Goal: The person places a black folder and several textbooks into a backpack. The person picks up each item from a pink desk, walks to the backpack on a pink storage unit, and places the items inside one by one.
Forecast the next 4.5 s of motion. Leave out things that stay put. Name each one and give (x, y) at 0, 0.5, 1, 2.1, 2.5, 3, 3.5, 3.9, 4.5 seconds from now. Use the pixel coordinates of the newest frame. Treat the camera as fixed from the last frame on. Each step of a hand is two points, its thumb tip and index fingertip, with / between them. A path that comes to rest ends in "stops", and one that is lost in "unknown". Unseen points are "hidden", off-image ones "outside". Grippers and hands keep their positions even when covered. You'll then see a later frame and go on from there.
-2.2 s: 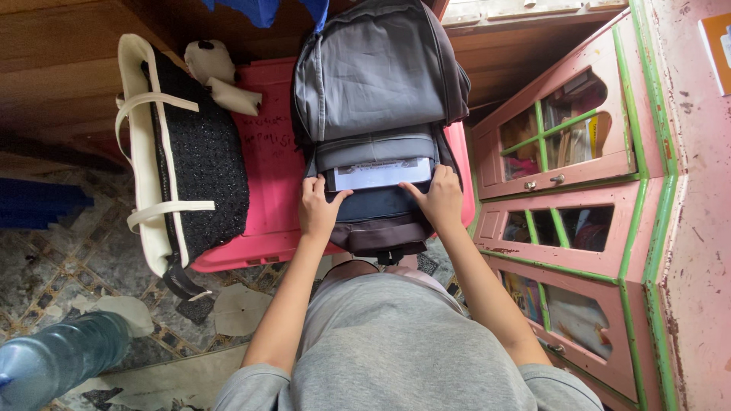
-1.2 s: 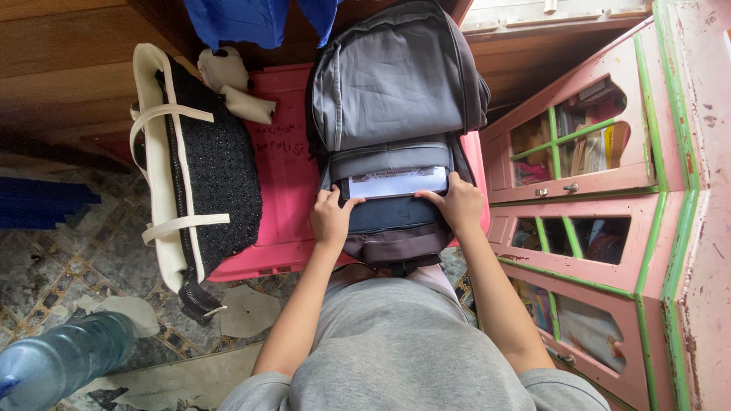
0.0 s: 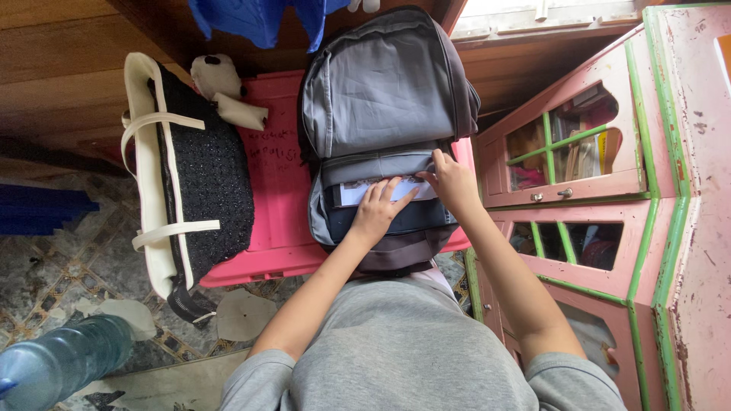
left hand: (392, 203)/(417, 187) (392, 201)/(416, 185) (409, 208)/(409, 175) (401, 208)/(409, 186) (346, 211)/(307, 172) (346, 209)/(309, 174) (345, 212)/(313, 179) (334, 209)/(334, 185) (336, 209)/(317, 185)
right hand: (418, 175)/(437, 161) (426, 170)/(436, 169) (424, 175)/(434, 171) (424, 180)/(438, 177) (402, 204)/(441, 168) (400, 205)/(433, 161) (402, 211)/(432, 169) (409, 202)/(413, 179) (408, 202)/(427, 168)

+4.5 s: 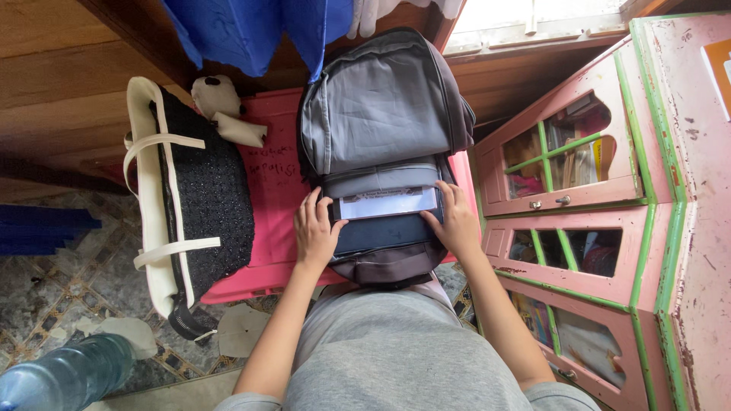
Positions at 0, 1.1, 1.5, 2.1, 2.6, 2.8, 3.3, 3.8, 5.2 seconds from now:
left hand: (347, 220)/(329, 196) (350, 220)/(334, 181) (315, 224)/(314, 214) (339, 221)/(322, 203) (353, 210)/(307, 183) (350, 215)/(313, 198) (349, 215)/(316, 207) (348, 214)/(310, 191) (358, 208)/(339, 171)
right hand: (418, 213)/(438, 180) (412, 213)/(421, 175) (419, 225)/(430, 195) (410, 201)/(441, 166) (409, 205)/(438, 170) (409, 206)/(438, 175) (409, 206)/(437, 188) (408, 207)/(440, 175) (398, 206)/(411, 167)

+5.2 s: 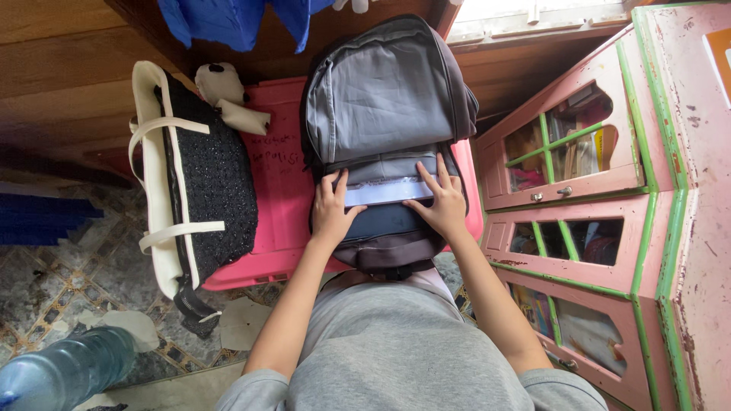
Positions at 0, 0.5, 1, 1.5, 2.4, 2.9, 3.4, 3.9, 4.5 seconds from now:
black folder with white paper: (387, 191) (388, 190) (388, 193) (407, 177) (407, 177) (407, 177) (407, 177) (407, 177) hidden
left hand: (365, 208)/(344, 170) (350, 207)/(343, 176) (341, 224)/(341, 199) (353, 255)/(344, 234) (583, 278)/(564, 274) (664, 274)/(676, 261) outside outside outside
right hand: (405, 204)/(418, 165) (427, 195)/(430, 176) (427, 212)/(432, 189) (453, 230)/(452, 218) (708, 285)/(717, 274) outside outside outside outside

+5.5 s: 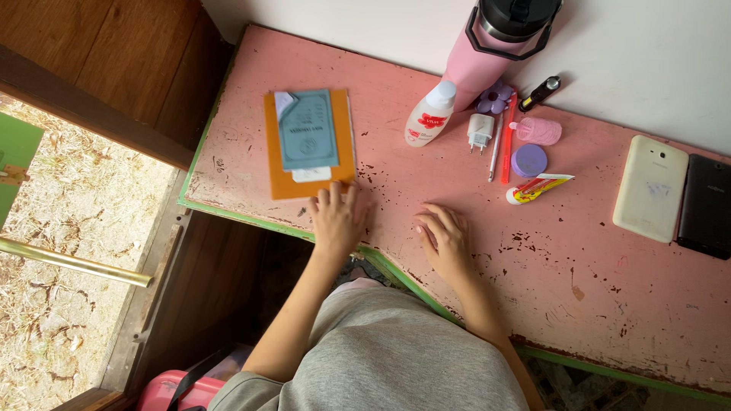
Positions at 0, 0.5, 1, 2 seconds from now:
orange notebook: (311, 144) (330, 162) stops
small blue booklet: (307, 129) (324, 147) (320, 147) (432, 262)
left hand: (369, 203)/(350, 184) (331, 176)/(287, 164) (326, 177)/(298, 169) (394, 239)/(385, 227)
right hand: (419, 228)/(418, 219) (411, 231)/(410, 223) (414, 234)/(414, 224) (454, 254)/(451, 226)

